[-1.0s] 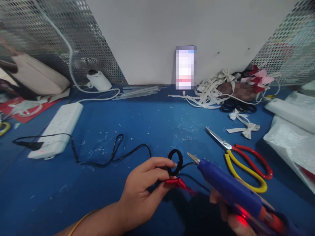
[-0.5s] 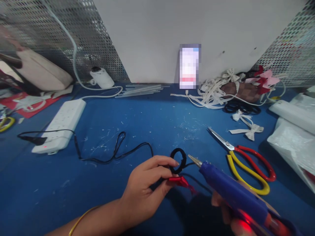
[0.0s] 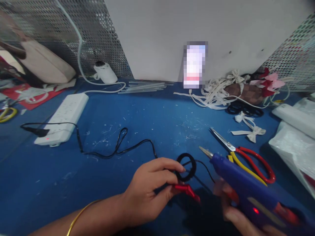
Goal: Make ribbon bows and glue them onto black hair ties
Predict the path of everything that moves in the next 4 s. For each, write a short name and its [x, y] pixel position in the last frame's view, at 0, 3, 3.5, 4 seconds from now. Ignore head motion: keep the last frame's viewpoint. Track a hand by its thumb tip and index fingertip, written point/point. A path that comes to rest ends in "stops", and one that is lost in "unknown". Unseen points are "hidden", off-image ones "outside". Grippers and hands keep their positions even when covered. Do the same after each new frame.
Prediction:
blue hot glue gun: [249, 191] hidden hidden [217, 205]
black hair tie: [186, 167] [176, 157] stops
red ribbon bow: [186, 190] [180, 179] stops
left hand: [176, 184]/[182, 191] [174, 175]/[180, 176] stops

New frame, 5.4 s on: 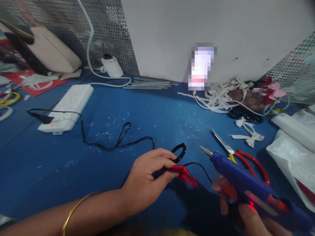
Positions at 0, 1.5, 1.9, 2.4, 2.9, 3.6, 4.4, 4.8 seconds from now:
blue hot glue gun: hidden [159, 113] [146, 111] stops
black hair tie: [178, 153] [180, 179] [168, 159] [181, 161] [199, 161] [197, 165] [198, 167] [201, 175]
red ribbon bow: [183, 173] [189, 207] [177, 183] [187, 177] [202, 174] [202, 177] [205, 188] [202, 213]
left hand: [176, 170]/[181, 172] [179, 205]/[181, 203] [170, 185]/[173, 184] [183, 181]/[183, 177] [200, 179]/[202, 166] [196, 180]/[198, 179] [194, 181]/[195, 171] [197, 190]/[199, 183]

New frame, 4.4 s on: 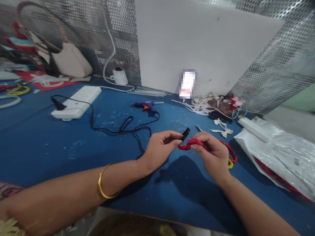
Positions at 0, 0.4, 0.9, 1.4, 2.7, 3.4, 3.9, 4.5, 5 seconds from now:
black hair tie: [185, 134] [187, 135] [189, 136] [193, 143] [184, 136] hidden hidden hidden hidden
red ribbon bow: [190, 144] [187, 154] [190, 160] [192, 162] [189, 144] [184, 144] [184, 147] [184, 148] [181, 142]
left hand: [183, 142]/[184, 138] [185, 145]/[186, 140] [183, 146]/[188, 144] [186, 152]/[194, 152] [187, 149]/[188, 145] [185, 142]/[183, 144] [185, 144]/[182, 146] [187, 146]/[183, 151] [183, 140]/[180, 143]
right hand: [193, 144]/[194, 145] [199, 154]/[191, 156] [200, 161]/[196, 162] [199, 162]/[198, 164] [189, 144]/[195, 147] [186, 144]/[188, 147] [189, 140]/[188, 146] [188, 142]/[188, 147] [183, 145]/[182, 150]

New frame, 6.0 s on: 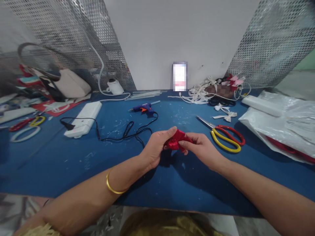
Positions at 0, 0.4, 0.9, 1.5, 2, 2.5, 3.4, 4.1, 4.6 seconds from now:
red ribbon bow: [177, 140] [176, 142] [179, 138] [186, 143] [187, 136] [185, 140] [187, 135] [185, 136] [186, 138]
left hand: [179, 128]/[183, 141] [182, 132]/[179, 141] [181, 134]/[178, 142] [183, 134]/[184, 142] [180, 129]/[180, 133] [182, 134]/[182, 137] [183, 135]/[181, 136] [180, 134]/[184, 135] [180, 137]/[184, 135]
right hand: [178, 143]/[180, 149] [177, 144]/[178, 150] [179, 140]/[181, 146] [185, 134]/[186, 137] [194, 122]/[187, 133] [185, 136]/[185, 140] [196, 121]/[186, 130] [188, 132]/[188, 133] [188, 133]/[187, 137]

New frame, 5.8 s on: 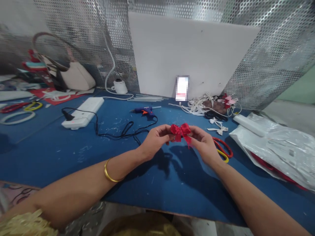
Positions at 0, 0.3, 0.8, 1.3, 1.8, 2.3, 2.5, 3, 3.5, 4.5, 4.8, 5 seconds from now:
black hair tie: hidden [180, 136] [184, 141] [177, 135] [176, 135] hidden hidden hidden hidden [166, 126] [167, 129] [168, 130]
red ribbon bow: [181, 132] [187, 134] [194, 139] [185, 136] [184, 137] [178, 140] [176, 135] [167, 128] [162, 124] [162, 129] [164, 132] [164, 133]
red and yellow handled scissors: [219, 147] [219, 147] [219, 147] [219, 147] [219, 147] [219, 147] [219, 147] [211, 144] [205, 138] [191, 150] stops
left hand: [176, 136]/[176, 134] [178, 139]/[180, 132] [183, 142]/[184, 149] [174, 132]/[175, 134] [174, 134]/[174, 135] [181, 141]/[180, 143] [176, 135]/[176, 138] [168, 129]/[168, 129] [167, 122]/[170, 126] [168, 130]/[170, 130] [170, 134]/[171, 133] [171, 135]/[172, 135]
right hand: [185, 138]/[183, 130] [188, 135]/[185, 134] [187, 137]/[182, 133] [192, 129]/[184, 130] [185, 137]/[184, 137] [180, 141]/[178, 142] [188, 137]/[187, 135] [213, 147]/[212, 141] [205, 145]/[202, 131] [186, 163]/[187, 150] stops

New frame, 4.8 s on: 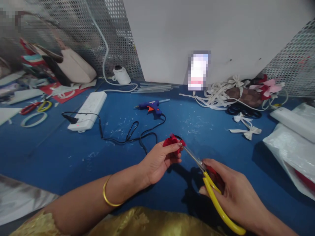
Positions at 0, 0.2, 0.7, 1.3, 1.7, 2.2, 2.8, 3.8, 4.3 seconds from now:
right hand: [200, 186]/[201, 166] [202, 187]/[201, 167] [203, 187]/[200, 169] [203, 187]/[200, 170] [203, 187]/[200, 170] [203, 187]/[202, 178] [200, 193]/[202, 173] [200, 192]/[203, 179] [200, 193]/[203, 178]

